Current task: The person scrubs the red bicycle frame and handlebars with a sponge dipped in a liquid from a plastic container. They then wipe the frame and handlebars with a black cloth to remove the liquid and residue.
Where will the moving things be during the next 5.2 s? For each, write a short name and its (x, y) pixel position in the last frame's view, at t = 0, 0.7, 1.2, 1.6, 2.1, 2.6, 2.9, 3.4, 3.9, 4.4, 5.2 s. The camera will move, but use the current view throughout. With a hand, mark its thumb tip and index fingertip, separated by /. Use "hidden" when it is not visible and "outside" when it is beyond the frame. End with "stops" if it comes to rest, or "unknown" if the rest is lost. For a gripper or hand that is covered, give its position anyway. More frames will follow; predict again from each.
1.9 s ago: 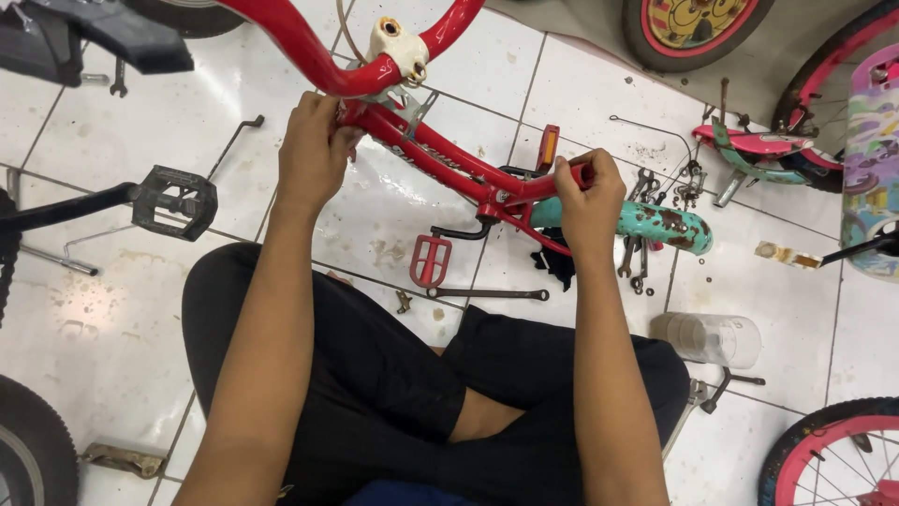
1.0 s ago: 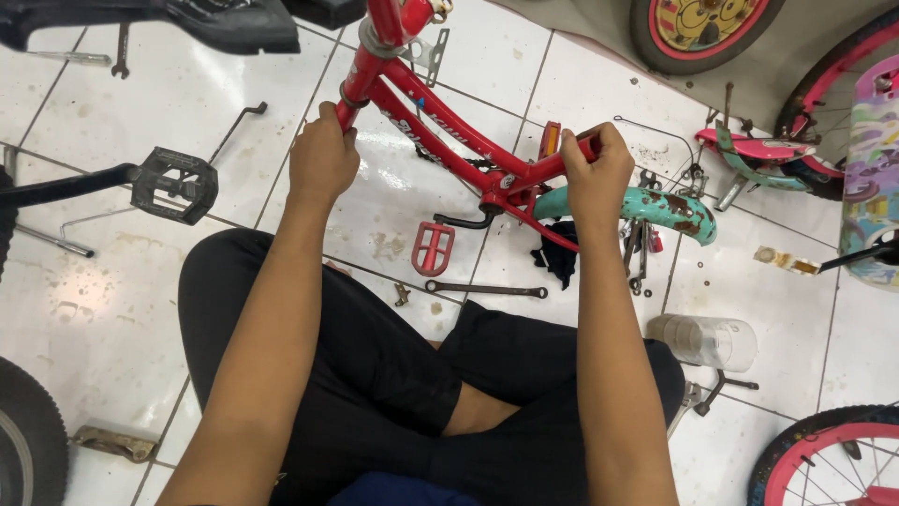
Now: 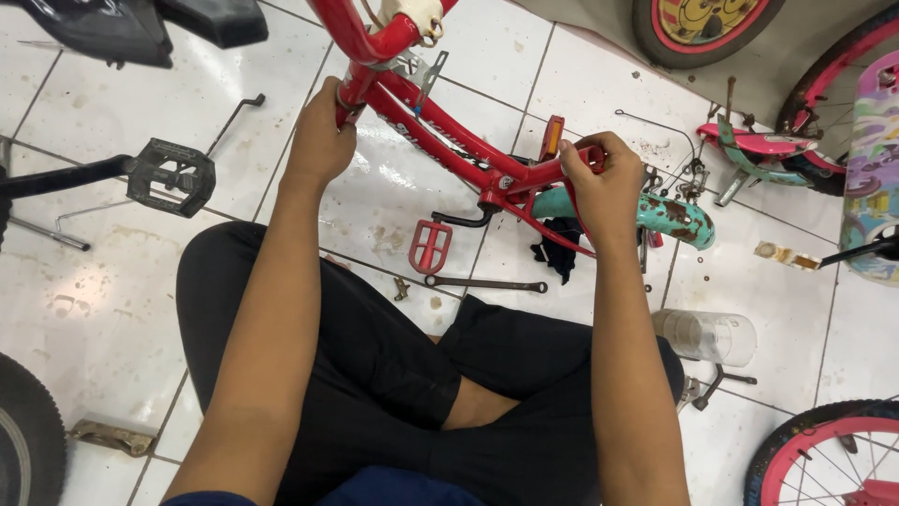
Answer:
red bicycle frame: (475, 157) (469, 161) (466, 163) (470, 163) (470, 169) (470, 170) (469, 167) (471, 193) stops
yellow sponge: hidden hidden hidden hidden (592, 203) (593, 206) (596, 205) (633, 238) (753, 340) (757, 341) (671, 339)
left hand: (346, 124)/(356, 102) (347, 132)/(358, 115) (353, 130)/(362, 121) (352, 127)/(355, 121) (351, 125)/(349, 119) (356, 143)/(328, 107) (334, 169)/(301, 131) (432, 252)/(408, 239) (654, 351)/(660, 324) (707, 367)/(719, 291) (698, 368)/(718, 324)
right hand: (563, 143)/(574, 149) (557, 161)/(562, 163) (551, 164)/(558, 166) (554, 170)/(562, 172) (549, 192)/(579, 177) (545, 198)/(579, 179) (543, 200)/(584, 176) (576, 241)/(622, 201) (761, 323)/(759, 292) (751, 329)/(766, 319) (681, 351)/(673, 356)

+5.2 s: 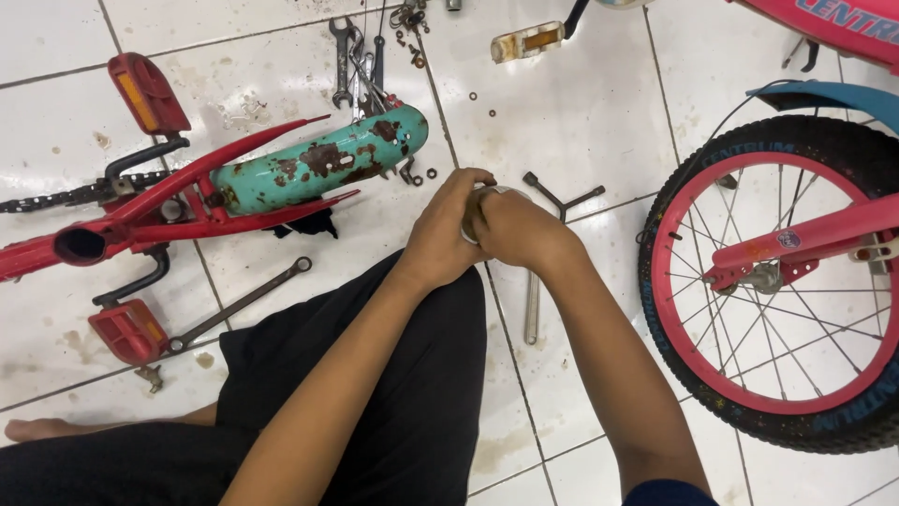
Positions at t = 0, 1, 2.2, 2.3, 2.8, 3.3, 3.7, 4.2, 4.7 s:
red bicycle frame: (35, 254) (35, 254) (35, 254) (35, 254) (35, 254) (35, 254) (22, 250) outside outside
black cloth: (306, 225) (306, 225) (306, 225) (306, 225) (306, 225) (306, 225) (292, 210) (277, 229) (267, 236)
left hand: (495, 248)/(496, 179) (488, 244)/(489, 180) (496, 238)/(471, 168) (489, 236)/(459, 170) (303, 321)/(307, 284) (189, 252)/(87, 183) (199, 215)/(145, 205) (155, 190)/(126, 184) (144, 175)/(117, 164)
right hand: (488, 224)/(489, 228) (488, 226)/(487, 219) (481, 211)/(477, 196) (475, 202)/(470, 185) (288, 246)/(291, 251) (298, 228)/(319, 225) (303, 214)/(335, 206) (261, 242)/(314, 236) (294, 253)/(292, 229)

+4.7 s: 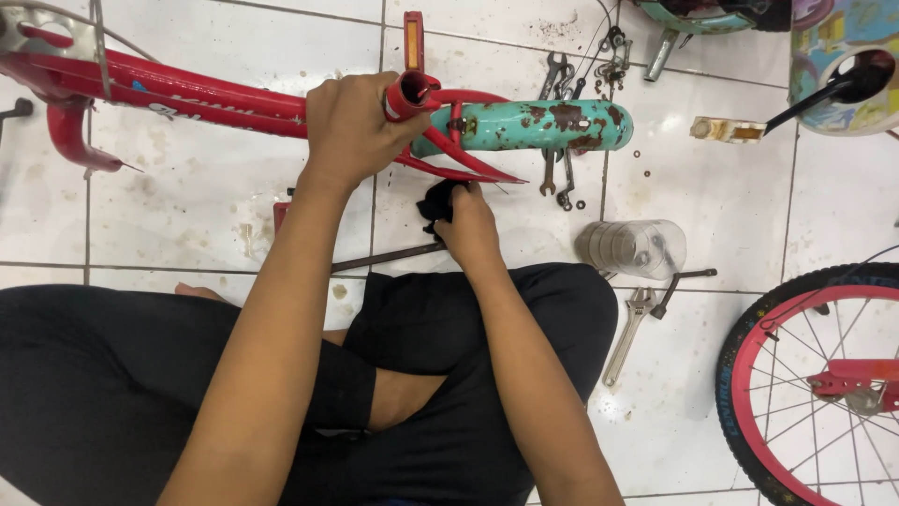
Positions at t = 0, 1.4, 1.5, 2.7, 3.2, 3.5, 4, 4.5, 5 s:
black cloth: (441, 204) (586, 112) (545, 119) (480, 119) (467, 166) (483, 177) (480, 176) (476, 170) (468, 169)
left hand: (430, 115)/(415, 101) (439, 111)/(402, 127) (439, 112)/(401, 127) (435, 113)/(398, 135) (424, 101)/(404, 116) (426, 96)/(410, 110) (425, 89)/(411, 104) (426, 86)/(408, 101) (424, 83)/(409, 88)
right hand: (445, 228)/(452, 207) (555, 101)/(578, 89) (528, 108)/(545, 91) (469, 126)/(476, 102) (463, 170)/(471, 152) (512, 166)/(521, 160) (512, 170)/(522, 161) (512, 173)/(520, 165) (492, 171)/(503, 169)

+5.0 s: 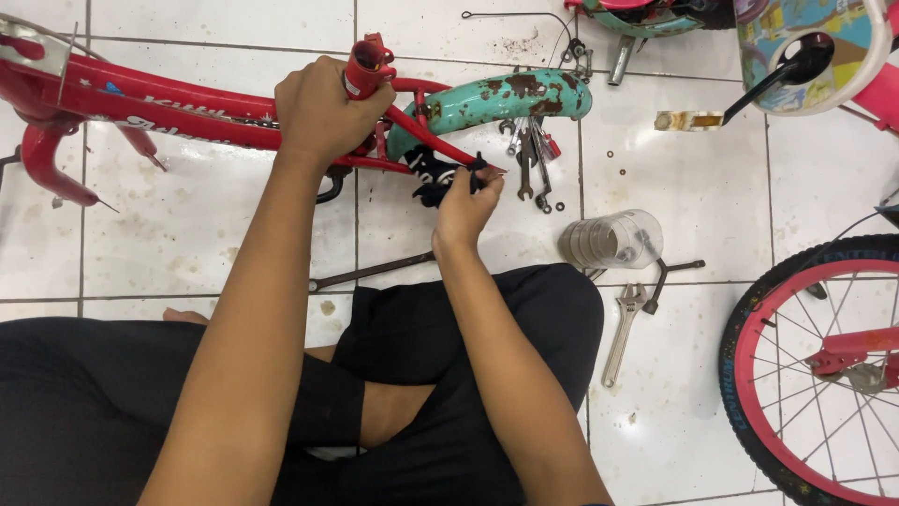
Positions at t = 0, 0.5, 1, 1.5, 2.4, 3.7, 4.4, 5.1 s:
black cloth: (440, 174) (423, 172) (393, 144) (381, 133) (444, 178) (374, 149) (366, 166) (366, 181)
left hand: (385, 89)/(371, 96) (385, 89)/(368, 97) (398, 76)/(372, 104) (389, 63)/(362, 115) (387, 60)/(359, 104) (387, 62)/(360, 110) (382, 62)/(359, 104) (391, 68)/(361, 113)
right hand: (464, 174)/(474, 171) (402, 178)/(428, 154) (381, 160)/(384, 122) (372, 149)/(379, 98) (470, 179)/(493, 164) (365, 181)/(371, 137) (373, 193)/(372, 164) (378, 206)/(371, 161)

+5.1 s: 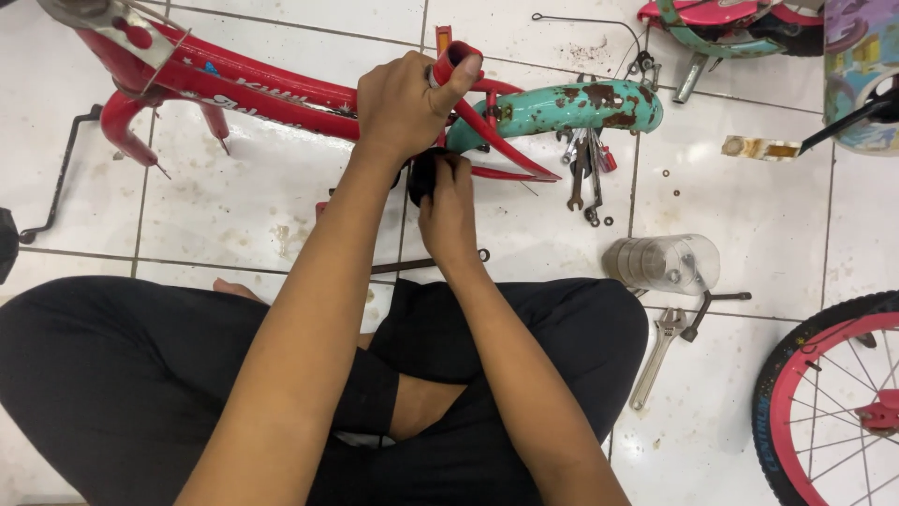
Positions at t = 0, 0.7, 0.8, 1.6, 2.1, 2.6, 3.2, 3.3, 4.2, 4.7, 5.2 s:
red bicycle frame: (354, 112) (350, 111) (350, 111) (351, 109) (341, 111) (324, 100) (343, 121) stops
black cloth: (426, 176) (418, 178) (395, 182) (466, 208) (458, 188) (454, 184) (467, 194) (468, 189) (461, 78) (432, 107) (436, 140)
left hand: (478, 66)/(434, 107) (473, 59)/(435, 92) (474, 62)/(434, 92) (469, 68)/(438, 69) (161, 64)/(58, 39) (219, 51)/(158, 32) (211, 102)/(192, 103) (213, 102)/(181, 76) (183, 73)/(185, 104) (171, 66)/(177, 103) (169, 69)/(177, 100)
right hand: (434, 202)/(433, 157) (368, 200)/(363, 166) (385, 195)/(373, 154) (468, 116)/(487, 113) (462, 112)/(483, 109) (467, 112)/(491, 115) (486, 122)/(504, 121) (485, 121)/(503, 117) (449, 123)/(456, 70) (425, 152)/(413, 107) (425, 160)/(421, 141)

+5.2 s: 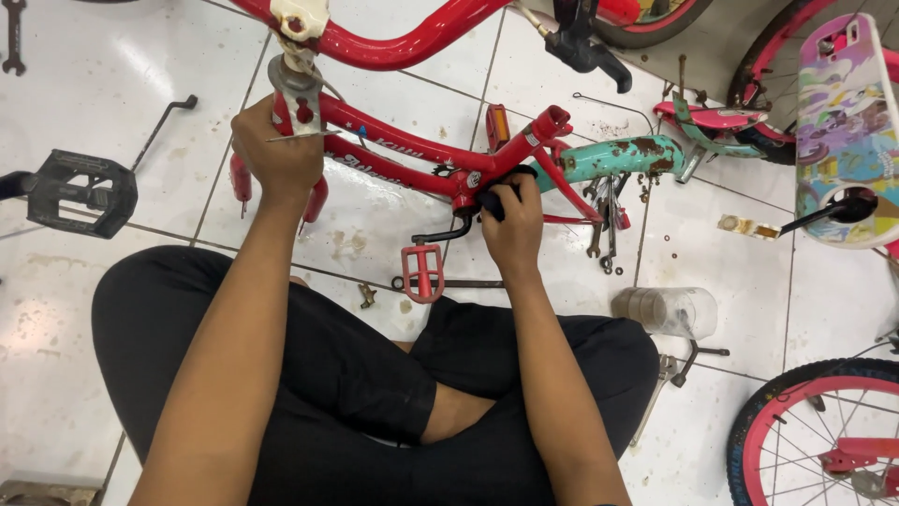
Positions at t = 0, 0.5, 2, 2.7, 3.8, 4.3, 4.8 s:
red bicycle frame: (438, 169) (431, 166) (439, 165) (401, 159) (384, 150) (418, 163) (399, 151)
black cloth: (501, 194) (490, 193) (472, 199) (419, 170) (394, 133) (340, 142) (428, 146)
right hand: (488, 208)/(490, 193) (485, 210)/(485, 194) (468, 223)/(466, 205) (407, 187)/(398, 158) (407, 168)/(405, 114) (337, 159)/(326, 96) (408, 175)/(416, 117)

